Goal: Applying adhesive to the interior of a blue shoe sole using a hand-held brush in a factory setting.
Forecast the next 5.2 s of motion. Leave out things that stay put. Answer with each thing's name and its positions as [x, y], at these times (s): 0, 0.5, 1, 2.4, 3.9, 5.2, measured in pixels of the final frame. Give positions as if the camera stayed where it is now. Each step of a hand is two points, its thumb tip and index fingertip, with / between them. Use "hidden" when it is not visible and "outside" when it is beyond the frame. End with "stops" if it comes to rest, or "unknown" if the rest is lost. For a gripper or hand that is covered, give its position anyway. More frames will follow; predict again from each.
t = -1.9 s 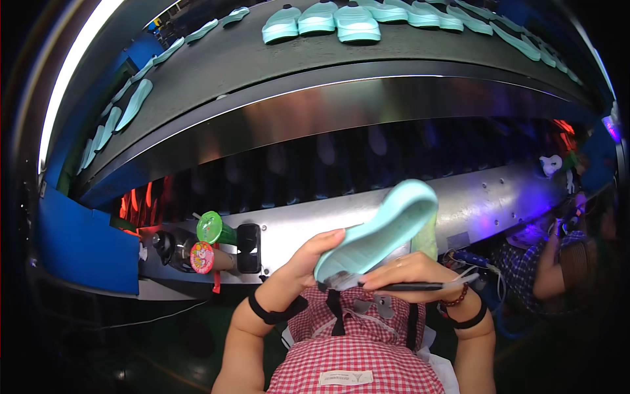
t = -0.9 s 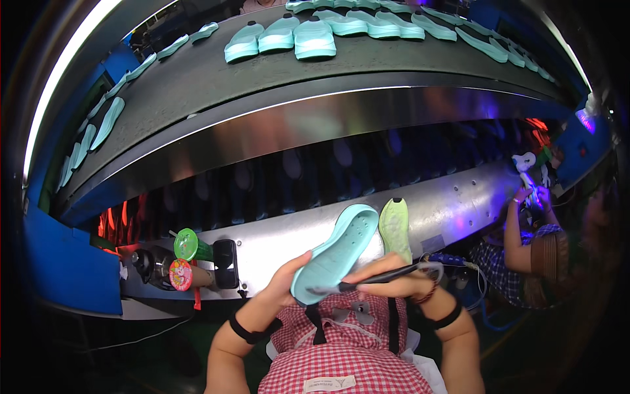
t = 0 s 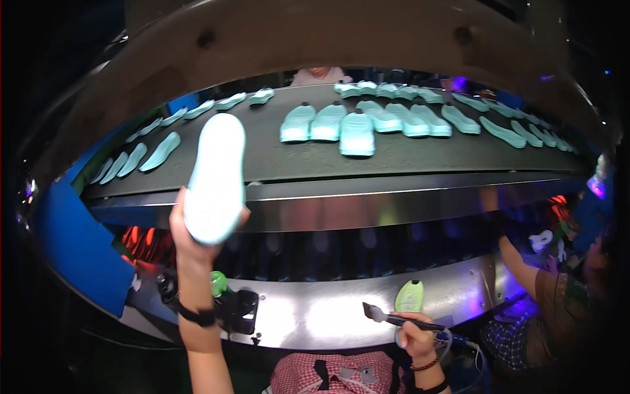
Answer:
black-handled glue brush: [402, 320] [395, 310] [401, 304] [415, 304] hidden [342, 342]
light blue shoe sole: [216, 179] [182, 154] stops
light blue shoe sole: [357, 133] [357, 133] [347, 124] [303, 199] [289, 298] [311, 328]
left hand: [186, 190]/[219, 179] [318, 149]/[301, 124] [342, 141]/[320, 134] [265, 241]/[262, 213] [277, 309]/[295, 299] [279, 313]/[319, 306]
right hand: [407, 325]/[399, 315] [397, 312]/[391, 305] [403, 310]/[396, 303] [409, 311]/[411, 299] [286, 326]/[279, 319] [335, 350]/[326, 342]

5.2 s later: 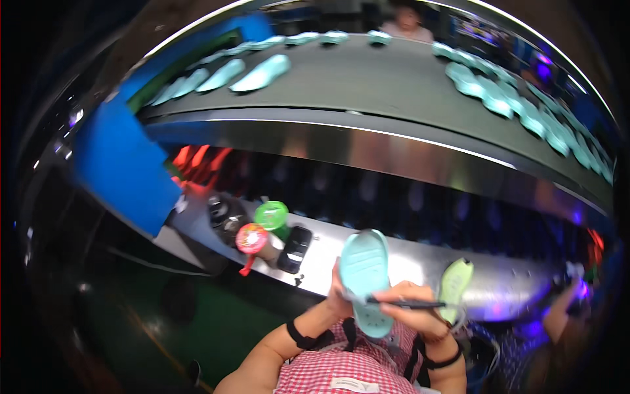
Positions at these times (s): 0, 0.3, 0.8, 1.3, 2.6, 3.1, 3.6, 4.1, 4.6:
black-handled glue brush: [396, 302] [400, 298] [408, 291] [414, 284] [422, 298] [420, 316] [432, 332] [427, 336] [391, 337]
light blue shoe sole: [366, 281] [380, 260] [368, 243] [377, 277] [362, 246] [399, 256] [404, 295] [381, 287] [360, 274]
left hand: [334, 258]/[378, 259] [357, 247]/[386, 245] [345, 249]/[377, 246] [347, 264]/[382, 263] [315, 232]/[373, 228] [368, 254]/[397, 257] [389, 283]/[398, 289] [351, 252]/[368, 263] [327, 250]/[375, 253]
right hand: [386, 310]/[380, 299] [385, 270]/[381, 259] [361, 278]/[356, 269] [404, 296]/[402, 287] [410, 306]/[411, 291] [404, 319]/[399, 307] [422, 336]/[411, 327] [415, 342]/[413, 330] [383, 334]/[382, 326]

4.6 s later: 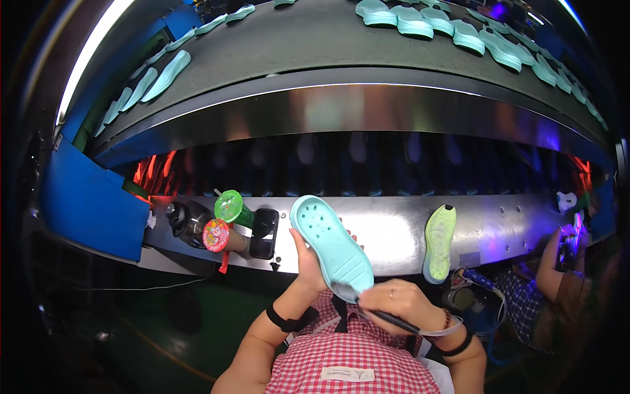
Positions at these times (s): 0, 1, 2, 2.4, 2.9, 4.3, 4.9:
black-handled glue brush: [379, 312] [382, 292] [396, 301] [414, 297] [422, 250] [326, 195] [338, 238]
light blue shoe sole: [332, 247] [339, 216] [375, 265] [364, 260] [348, 245] hidden hidden
left hand: [290, 229]/[342, 220] [301, 234]/[342, 214] [357, 249]/[371, 252] [349, 246]/[362, 248] [323, 235]/[350, 231] [162, 98]/[155, 95] [151, 116]/[144, 118]
right hand: [370, 310]/[365, 302] [374, 296]/[369, 283] [398, 310]/[377, 307] [412, 300]/[395, 293] [427, 253]/[425, 238] [333, 193]/[334, 183] [342, 240]/[347, 227]

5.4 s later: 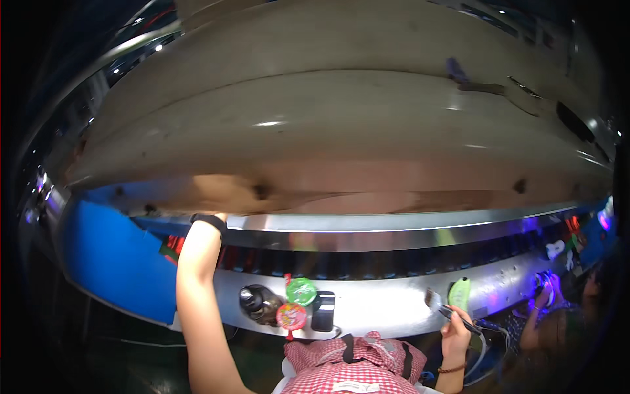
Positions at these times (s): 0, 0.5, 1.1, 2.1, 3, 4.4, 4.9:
black-handled glue brush: [453, 314] [463, 295] [457, 302] [431, 324] [446, 302] [449, 333] [461, 326]
light blue shoe sole: hidden hidden [368, 268] [391, 311] [401, 304] [424, 299] [417, 313]
left hand: [235, 175]/[219, 166] [387, 199]/[380, 179] [367, 301]/[381, 281] [370, 298]/[400, 292] [375, 290]/[407, 280] [409, 301]/[420, 302] [403, 309]/[411, 308]
right hand: [455, 313]/[452, 306] [461, 296]/[460, 287] [458, 307]/[457, 298] [425, 327]/[420, 321] [437, 313]/[436, 304] [442, 337]/[437, 331] [451, 329]/[446, 324]

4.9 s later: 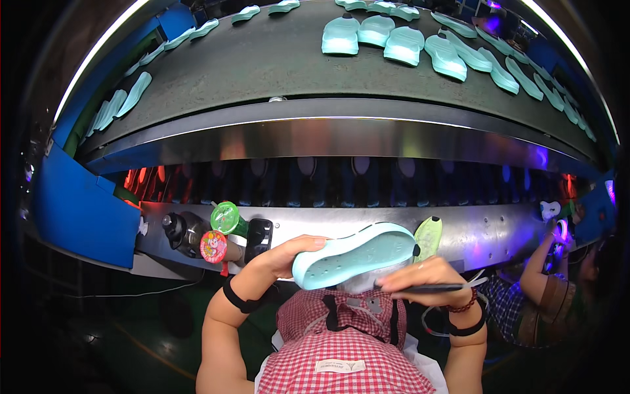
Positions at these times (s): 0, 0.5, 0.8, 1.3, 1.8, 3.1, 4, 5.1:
black-handled glue brush: [408, 288] [385, 257] [373, 294] [374, 299] [379, 264] [398, 305] [393, 238] [419, 243]
light blue shoe sole: [354, 256] [329, 241] [319, 240] [311, 230] [332, 209] [359, 263] [347, 227] [143, 91]
left hand: [321, 246]/[342, 247] [293, 222]/[344, 217] [283, 224]/[333, 213] [266, 221]/[324, 203] [290, 225]/[335, 206] [343, 252]/[356, 252] [325, 234]/[337, 220] [315, 65]/[299, 36]
right hand: [393, 291]/[384, 281] [377, 264]/[375, 252] [361, 295]/[358, 285] [367, 293]/[361, 282] [373, 274]/[367, 263] [395, 301]/[377, 298] [376, 230]/[374, 222] [418, 249]/[415, 235]

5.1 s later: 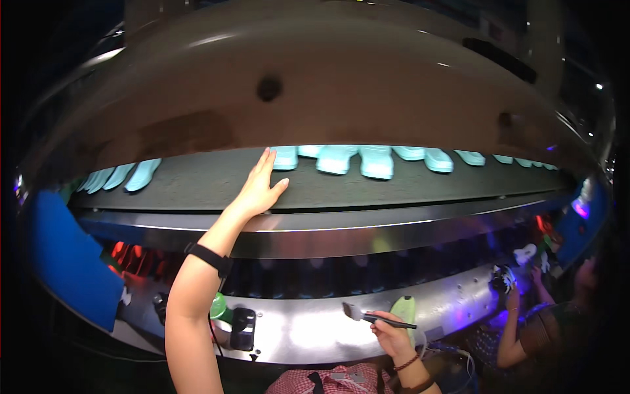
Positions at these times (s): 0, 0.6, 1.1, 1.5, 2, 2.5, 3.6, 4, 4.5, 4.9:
black-handled glue brush: [379, 318] [396, 316] [380, 324] [367, 330] [351, 336] [347, 328] [333, 350] [351, 360] [348, 357] [342, 363]
light blue shoe sole: [285, 158] [261, 228] [317, 313] [312, 307] [322, 345] [319, 338] [303, 337] [277, 332] [281, 332] [320, 324]
left hand: [281, 180]/[268, 153] [241, 272]/[235, 246] [319, 316]/[339, 311] [302, 316]/[328, 310] [291, 324]/[326, 321] [286, 322]/[325, 318] [262, 321]/[306, 317] [230, 328]/[274, 308] [227, 324]/[280, 306] [288, 334]/[312, 325]
right hand: [378, 323]/[375, 313] [395, 321]/[392, 312] [330, 313]/[326, 303] [292, 327]/[288, 318] [342, 343]/[339, 335] [342, 331]/[338, 323] [325, 360]/[320, 351] [333, 367]/[330, 357] [338, 366]/[332, 357] [334, 378]/[326, 369]

